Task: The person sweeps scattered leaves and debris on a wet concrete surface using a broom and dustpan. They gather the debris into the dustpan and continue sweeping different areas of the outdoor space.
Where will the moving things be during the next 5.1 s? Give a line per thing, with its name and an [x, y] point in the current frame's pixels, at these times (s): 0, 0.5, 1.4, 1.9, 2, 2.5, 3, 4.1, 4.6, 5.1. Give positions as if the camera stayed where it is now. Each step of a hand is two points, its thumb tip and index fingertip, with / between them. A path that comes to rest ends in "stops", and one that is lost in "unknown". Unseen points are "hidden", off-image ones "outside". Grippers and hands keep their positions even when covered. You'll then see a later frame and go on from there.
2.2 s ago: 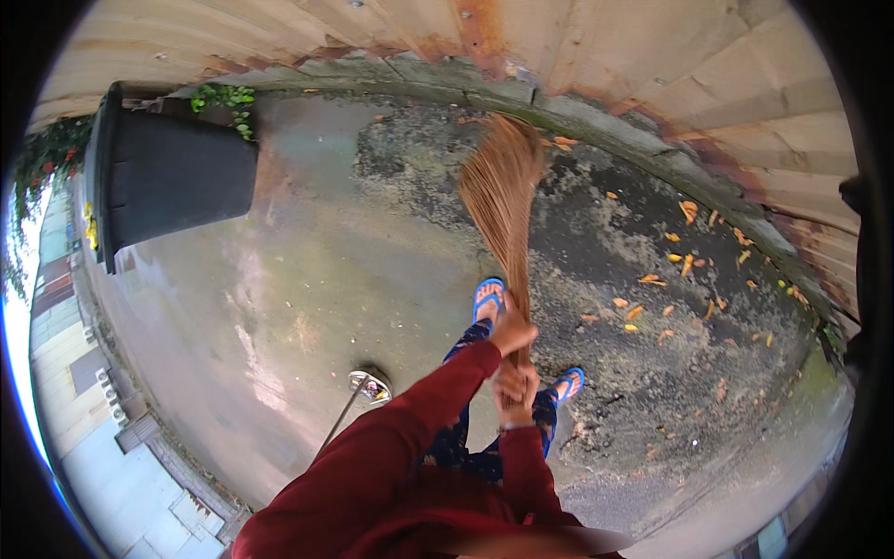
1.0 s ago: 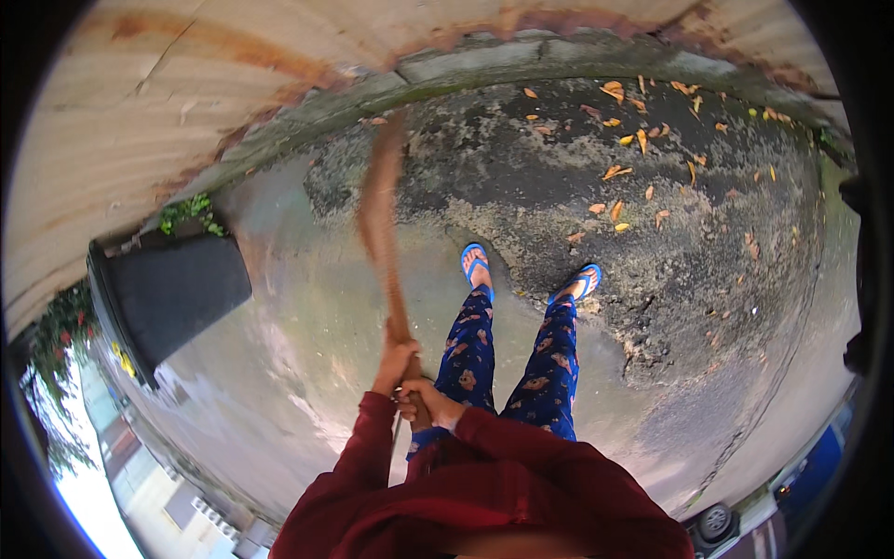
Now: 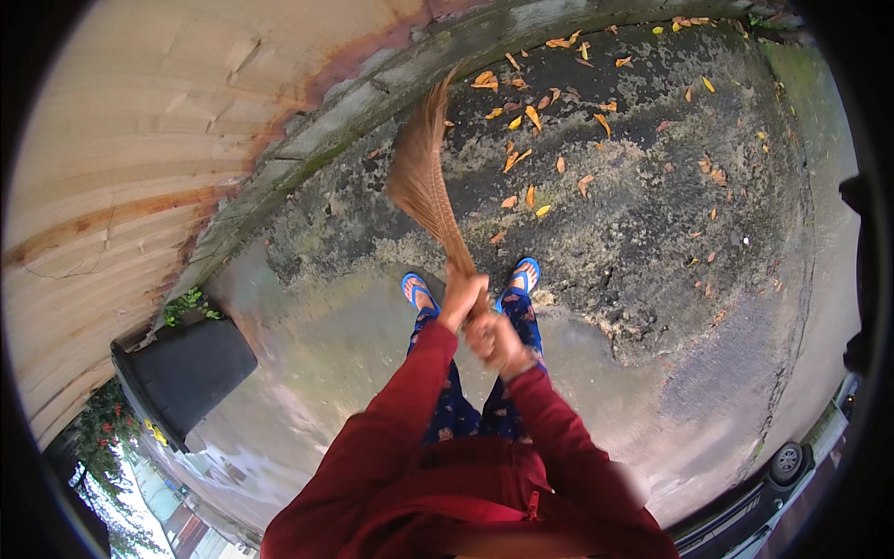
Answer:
brown stick broom: [441, 217] [525, 204] [523, 261] [569, 253] [534, 279] [586, 274] [581, 285] [538, 296] [561, 278] [610, 268]
left hand: [484, 282]/[462, 261] [535, 279]/[516, 248] [557, 321]/[552, 324] [596, 363]/[589, 365] [565, 358]/[561, 363] [598, 376]/[588, 367] [589, 361]/[580, 353] [575, 366]/[571, 370] [589, 374]/[580, 370] [616, 369]/[607, 358]
right hand: [475, 323]/[484, 328] [513, 328]/[519, 332] [556, 370]/[556, 372] [582, 425]/[580, 421] [564, 415]/[563, 416] [571, 434]/[567, 426] [562, 405]/[561, 404] [575, 414]/[576, 415] [579, 431]/[580, 431] [596, 422]/[594, 417]

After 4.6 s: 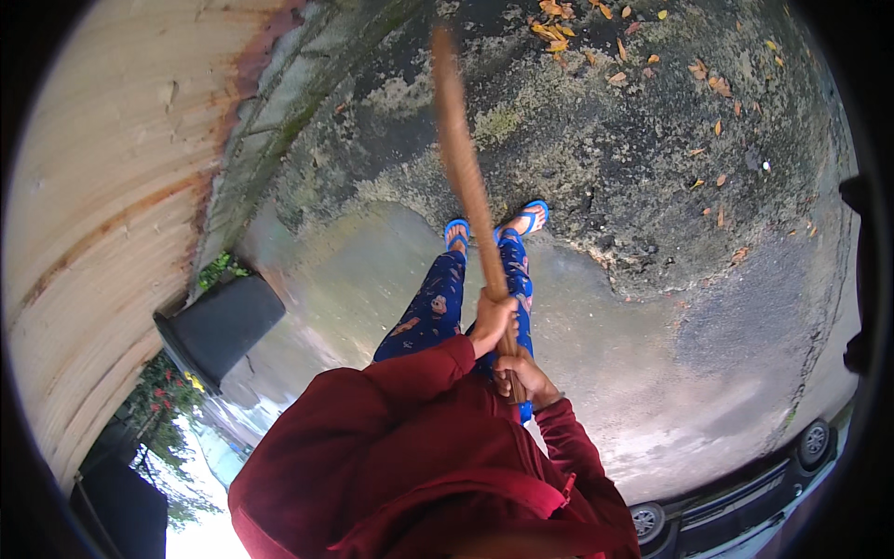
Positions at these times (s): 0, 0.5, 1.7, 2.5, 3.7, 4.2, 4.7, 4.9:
brown stick broom: [471, 196] [535, 182] [405, 86] outside [642, 227] [675, 101] [550, 339] [588, 271]
left hand: [515, 301]/[508, 296] [549, 298]/[541, 285] [451, 119]/[451, 129] [529, 40]/[509, 36] [578, 251]/[574, 246] [602, 123]/[599, 117] outside outside
right hand: [495, 364]/[500, 364] [518, 357]/[519, 351] [446, 132]/[458, 137] [502, 60]/[504, 70] [544, 207]/[538, 210] [559, 106]/[552, 111] [516, 298]/[513, 297] [518, 223]/[513, 224]

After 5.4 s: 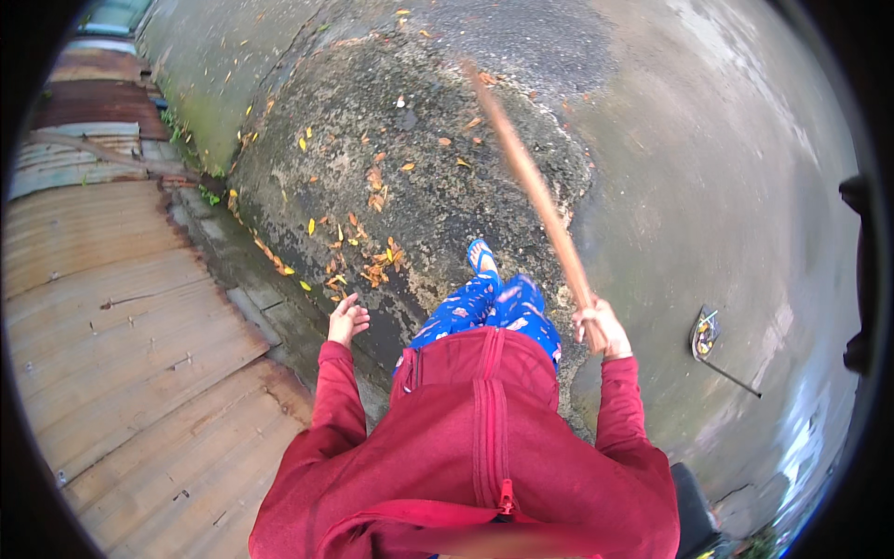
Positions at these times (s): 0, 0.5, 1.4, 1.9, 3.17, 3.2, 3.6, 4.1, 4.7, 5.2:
brown stick broom: [542, 203] [505, 163] [517, 86] [546, 60] [474, 79] [473, 73] [427, 151] [385, 138] [391, 149] [373, 191]
left hand: [354, 308]/[354, 295] [385, 386]/[386, 376] [428, 356]/[424, 347] [431, 353]/[427, 344] [448, 364]/[442, 355] [451, 366]/[444, 357] [463, 410]/[459, 399] [422, 356]/[419, 348] [448, 355]/[444, 349] [414, 260]/[427, 257]
right hand: [576, 314]/[575, 302] [493, 243]/[498, 243] [556, 141]/[557, 141] [578, 116]/[576, 115] [559, 111]/[555, 112] [549, 106]/[547, 108] [471, 209]/[480, 195] [467, 144]/[462, 139] [474, 136]/[478, 131] [455, 156]/[457, 150]

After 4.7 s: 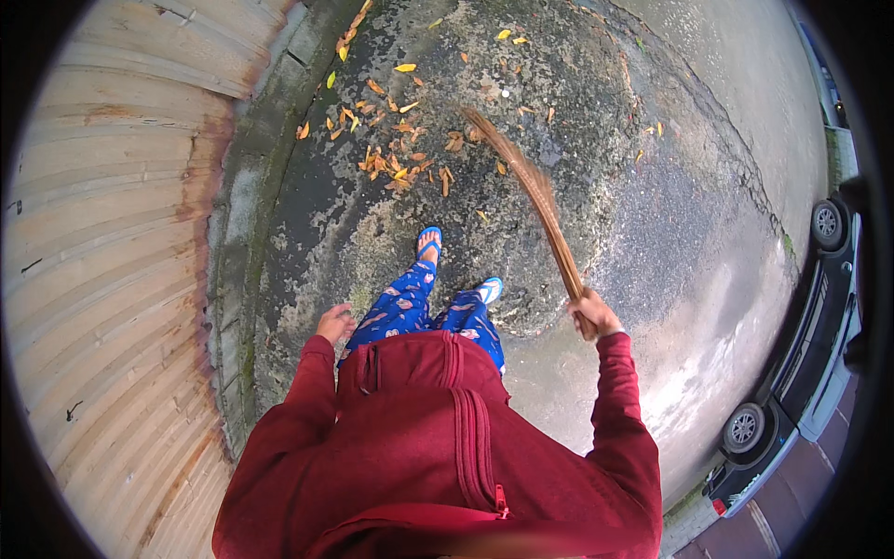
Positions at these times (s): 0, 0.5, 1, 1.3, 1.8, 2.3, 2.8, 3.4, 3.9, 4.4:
brown stick broom: [542, 207] [497, 202] [476, 206] [500, 208] [480, 245] [441, 238] [526, 267] [514, 227] [586, 209] [539, 114]
left hand: [345, 318]/[346, 305] [435, 271]/[436, 268] [502, 244]/[498, 249] [522, 258]/[510, 245] [494, 305]/[472, 274] [455, 288]/[432, 260] [534, 304]/[527, 294] [505, 267]/[503, 264] [572, 259]/[565, 236] [543, 159]/[535, 151]
right hand: [569, 307]/[572, 304] [554, 312]/[555, 296] [481, 295]/[482, 295] [492, 305]/[493, 306] [467, 355]/[466, 355] [435, 343]/[436, 340] [508, 326]/[506, 327] [468, 281]/[468, 285] [537, 273]/[537, 276] [536, 173]/[537, 178]

